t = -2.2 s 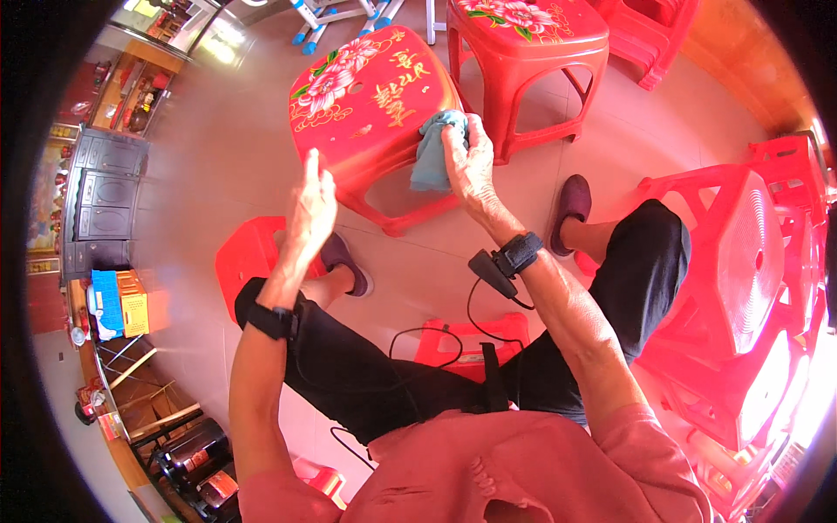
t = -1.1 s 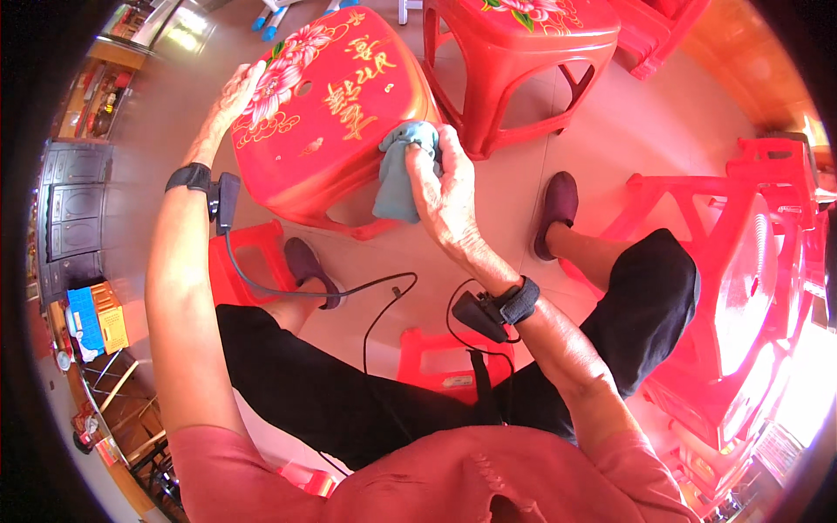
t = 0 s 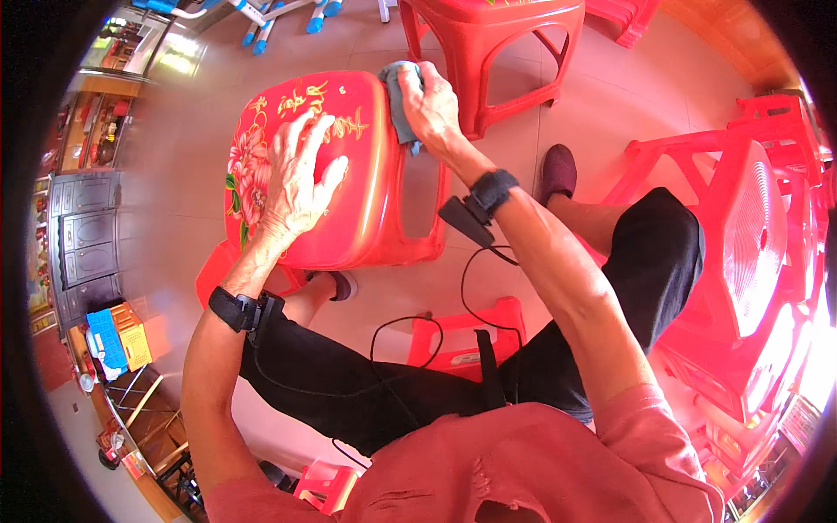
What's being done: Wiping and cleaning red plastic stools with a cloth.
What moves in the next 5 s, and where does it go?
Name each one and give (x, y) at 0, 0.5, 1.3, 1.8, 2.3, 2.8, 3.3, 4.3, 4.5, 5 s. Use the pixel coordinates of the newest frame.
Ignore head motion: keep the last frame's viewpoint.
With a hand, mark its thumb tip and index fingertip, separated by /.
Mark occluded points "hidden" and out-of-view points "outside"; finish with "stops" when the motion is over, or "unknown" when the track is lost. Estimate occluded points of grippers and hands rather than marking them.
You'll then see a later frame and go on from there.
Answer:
light blue cloth: (400, 99) (390, 217) (425, 136) (424, 125) (443, 157) (436, 224) (454, 175) (444, 247) (446, 252) (420, 267)
right hand: (404, 69)/(410, 75) (383, 231)/(393, 214) (430, 110)/(439, 116) (419, 100)/(422, 104) (440, 138)/(453, 139) (433, 226)/(445, 217) (456, 168)/(464, 163) (446, 238)/(450, 232) (446, 241)/(452, 240) (433, 237)/(434, 255)

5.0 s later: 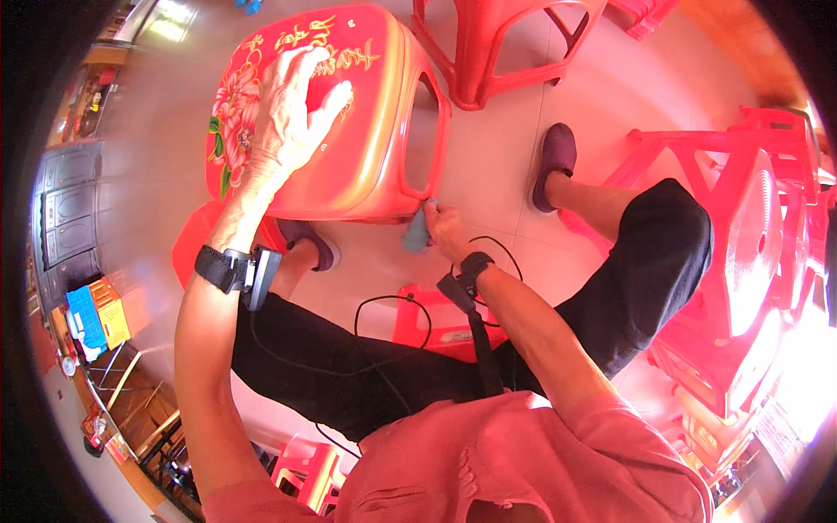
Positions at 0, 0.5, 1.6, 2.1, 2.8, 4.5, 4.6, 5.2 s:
red plastic stool with floral seat: (327, 115) (336, 108) (341, 108) (326, 115) (339, 105) (330, 99) stops
light blue cloth: (418, 229) (421, 213) (416, 218) (314, 233) (400, 220) (377, 184) (372, 183) (360, 193)
left hand: (357, 81)/(340, 47) (359, 74)/(340, 40) (355, 74)/(336, 44) (355, 71)/(334, 41) (364, 67)/(343, 37) (355, 65)/(338, 41) stops
right hand: (435, 198)/(435, 217) (423, 189)/(431, 200) (418, 217)/(422, 212) (319, 256)/(325, 238) (408, 219)/(417, 215) (371, 195)/(386, 180) (366, 199)/(381, 183) (351, 220)/(360, 200)

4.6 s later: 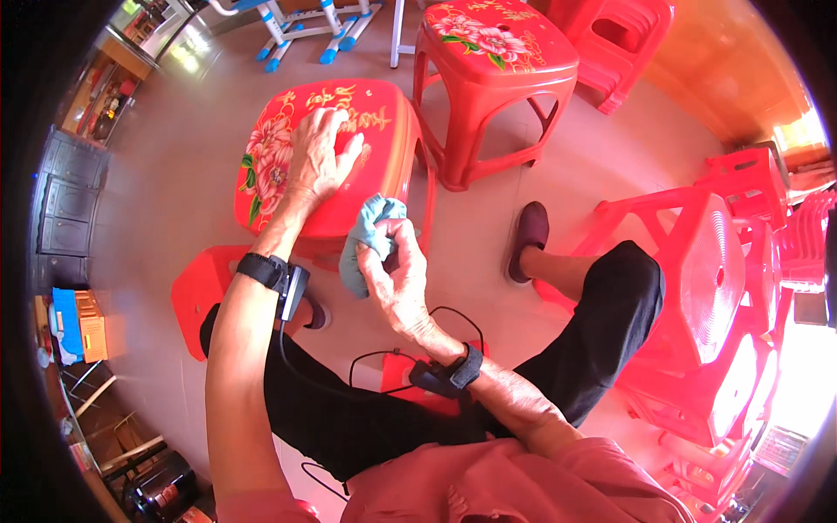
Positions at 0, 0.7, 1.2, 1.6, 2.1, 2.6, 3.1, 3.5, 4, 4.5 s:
right hand: (362, 248)/(375, 235) (348, 266)/(357, 250) (348, 266)/(355, 250) (346, 272)/(354, 251) stops

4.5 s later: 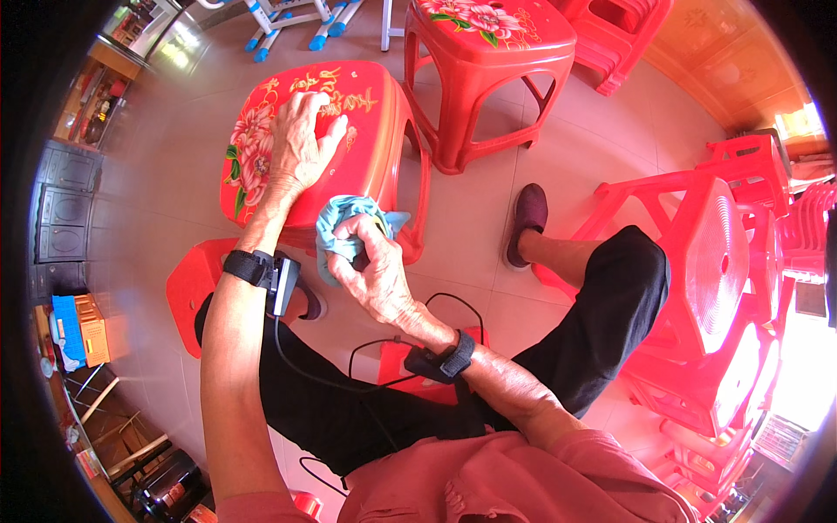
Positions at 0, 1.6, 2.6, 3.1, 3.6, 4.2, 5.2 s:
right hand: (335, 263)/(344, 237) (333, 264)/(343, 239) (333, 265)/(342, 240) (332, 265)/(343, 239) (333, 266)/(340, 242) (334, 275)/(337, 253) (337, 274)/(339, 252)

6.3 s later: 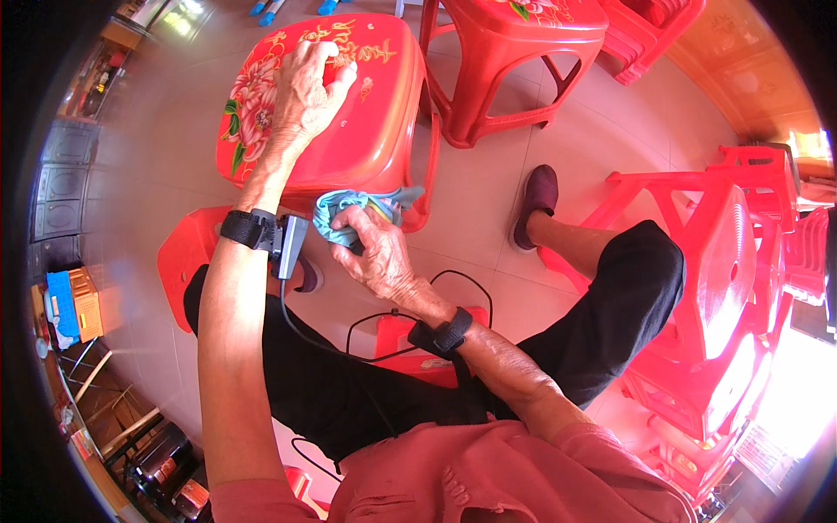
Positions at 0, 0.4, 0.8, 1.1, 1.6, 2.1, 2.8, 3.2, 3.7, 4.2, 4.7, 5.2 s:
light blue cloth: (356, 212) (358, 217) (360, 220) (358, 230) (345, 199) (352, 155) stops
right hand: (339, 247)/(342, 226) (342, 248)/(347, 226) (345, 249)/(349, 229) (347, 246)/(354, 227) (345, 214)/(361, 196) (356, 187)/(372, 132) (333, 189)/(371, 127) (334, 196)/(370, 125) unknown

